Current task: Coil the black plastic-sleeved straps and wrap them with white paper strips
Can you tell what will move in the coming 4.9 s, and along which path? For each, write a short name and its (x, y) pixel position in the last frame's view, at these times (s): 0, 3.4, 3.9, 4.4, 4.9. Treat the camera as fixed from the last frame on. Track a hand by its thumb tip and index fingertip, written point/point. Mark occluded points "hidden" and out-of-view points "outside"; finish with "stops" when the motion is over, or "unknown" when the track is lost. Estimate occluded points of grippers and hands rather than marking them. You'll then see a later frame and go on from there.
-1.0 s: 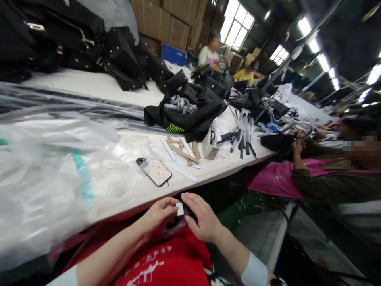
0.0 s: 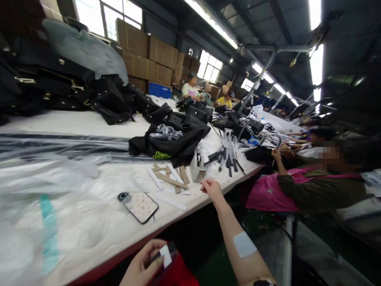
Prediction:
black plastic-sleeved strap: hidden hidden hidden (51, 189) (135, 246)
right hand: (200, 180)/(199, 186) (163, 219)/(165, 220) unknown

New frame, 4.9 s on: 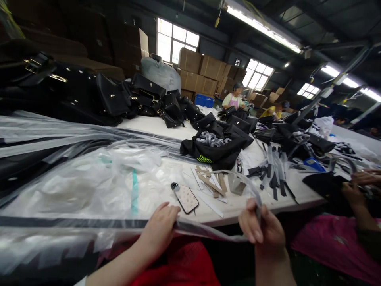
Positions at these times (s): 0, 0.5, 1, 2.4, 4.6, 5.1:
black plastic-sleeved strap: (190, 228) (216, 258) (171, 249) (213, 251) hidden (199, 230)
small thread snips with cloth-wrapped handle: hidden hidden hidden hidden (245, 157) (246, 218)
left hand: (170, 224)/(182, 215) (149, 234)/(146, 236) (210, 285)/outside (194, 247)/(197, 261) unknown
right hand: (260, 208)/(247, 211) outside (210, 272)/(200, 276) (231, 256)/(232, 271) (248, 154)/(246, 155) (245, 216)/(242, 213)

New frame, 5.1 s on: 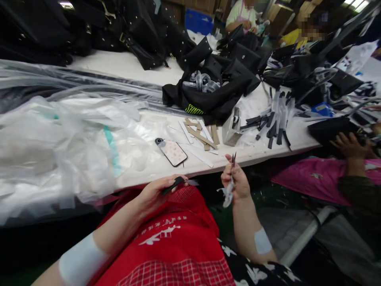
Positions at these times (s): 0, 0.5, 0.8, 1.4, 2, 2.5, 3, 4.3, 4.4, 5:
black plastic-sleeved strap: (180, 183) (173, 186) (171, 188) (172, 190) (179, 191) (184, 186) (171, 185) (190, 196) (186, 192) (196, 182)
small thread snips with cloth-wrapped handle: (232, 169) (191, 185) (190, 186) (190, 192) (243, 152) (239, 110) hidden hidden hidden hidden
left hand: (174, 183)/(183, 179) (173, 185)/(181, 181) (172, 187)/(180, 183) (174, 189)/(181, 184) (177, 191)/(187, 188) (181, 185)/(187, 184) (166, 187)/(178, 184) (187, 198)/(183, 217) (181, 188)/(182, 210) (186, 190)/(185, 189)
right hand: (232, 167)/(230, 164) (198, 189)/(190, 189) (193, 190)/(189, 193) (189, 194)/(184, 193) (240, 149)/(241, 146) (242, 107)/(243, 105) (181, 194)/(172, 181) (196, 196)/(195, 188) (191, 196)/(190, 180) (212, 188)/(206, 205)

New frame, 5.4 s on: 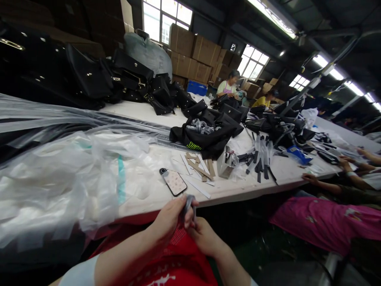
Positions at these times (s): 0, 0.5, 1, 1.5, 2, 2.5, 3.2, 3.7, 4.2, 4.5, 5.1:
black plastic-sleeved strap: (189, 208) (202, 213) (182, 215) (195, 212) (175, 188) (193, 205) (188, 198) (182, 217) (184, 234) (179, 247) (177, 244)
left hand: (187, 194)/(197, 206) (196, 211)/(190, 235) (178, 185)/(181, 184) (192, 199)/(196, 225) (171, 172)/(180, 181) (197, 212)/(188, 219) (185, 184)/(194, 191) (190, 201)/(191, 200) (190, 217)/(192, 217) (187, 227)/(189, 231) (186, 225)/(186, 229)
right hand: (184, 226)/(179, 235) (211, 218)/(208, 205) (185, 265)/(176, 276) (209, 218)/(205, 216) (197, 227)/(195, 223) (204, 210)/(202, 218) (196, 195)/(181, 204) (184, 214)/(184, 211) (185, 230)/(183, 227) (191, 207)/(191, 203) (202, 190)/(201, 190)

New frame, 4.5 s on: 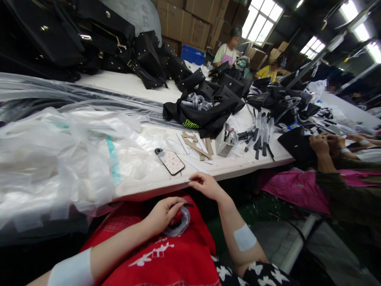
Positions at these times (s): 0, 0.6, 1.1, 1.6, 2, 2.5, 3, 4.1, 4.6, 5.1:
white paper strip with brown back: hidden (193, 161) (193, 159) (192, 160) (193, 159) (191, 164) (192, 166) (193, 203) (195, 210) (179, 205)
left hand: (184, 203)/(187, 206) (183, 201)/(184, 205) (182, 201)/(184, 204) (182, 200)/(184, 203) (182, 200)/(185, 203) (182, 200)/(185, 202) (182, 201)/(185, 203) (180, 199)/(183, 202) (177, 196)/(182, 199) (179, 198)/(182, 201)
right hand: (188, 185)/(188, 181) (200, 169)/(198, 168) (199, 166)/(198, 167) (199, 165)/(200, 167) (200, 164)/(201, 166) (197, 167)/(198, 168) (197, 168)/(198, 168) (199, 217)/(190, 201) (197, 209)/(194, 214) (181, 209)/(181, 210)

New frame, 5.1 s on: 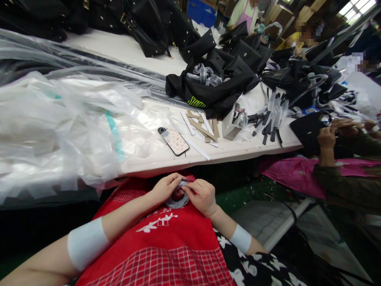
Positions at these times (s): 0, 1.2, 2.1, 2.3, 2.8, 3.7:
black plastic-sleeved strap: (177, 195) (181, 197) (182, 185) (186, 181) (190, 188) (181, 171)
white paper strip with brown back: (183, 184) (189, 186) (185, 176) (186, 175) (188, 184) (183, 170)
left hand: (184, 178)/(186, 181) (187, 189)/(183, 189) (186, 177)/(185, 176) (191, 177)/(188, 175) (190, 185)/(188, 185) (185, 172)/(182, 167)
right hand: (186, 188)/(186, 189) (193, 178)/(186, 184) (190, 196)/(184, 175) (216, 162)/(214, 150) (239, 120)/(237, 124) (192, 172)/(190, 177)

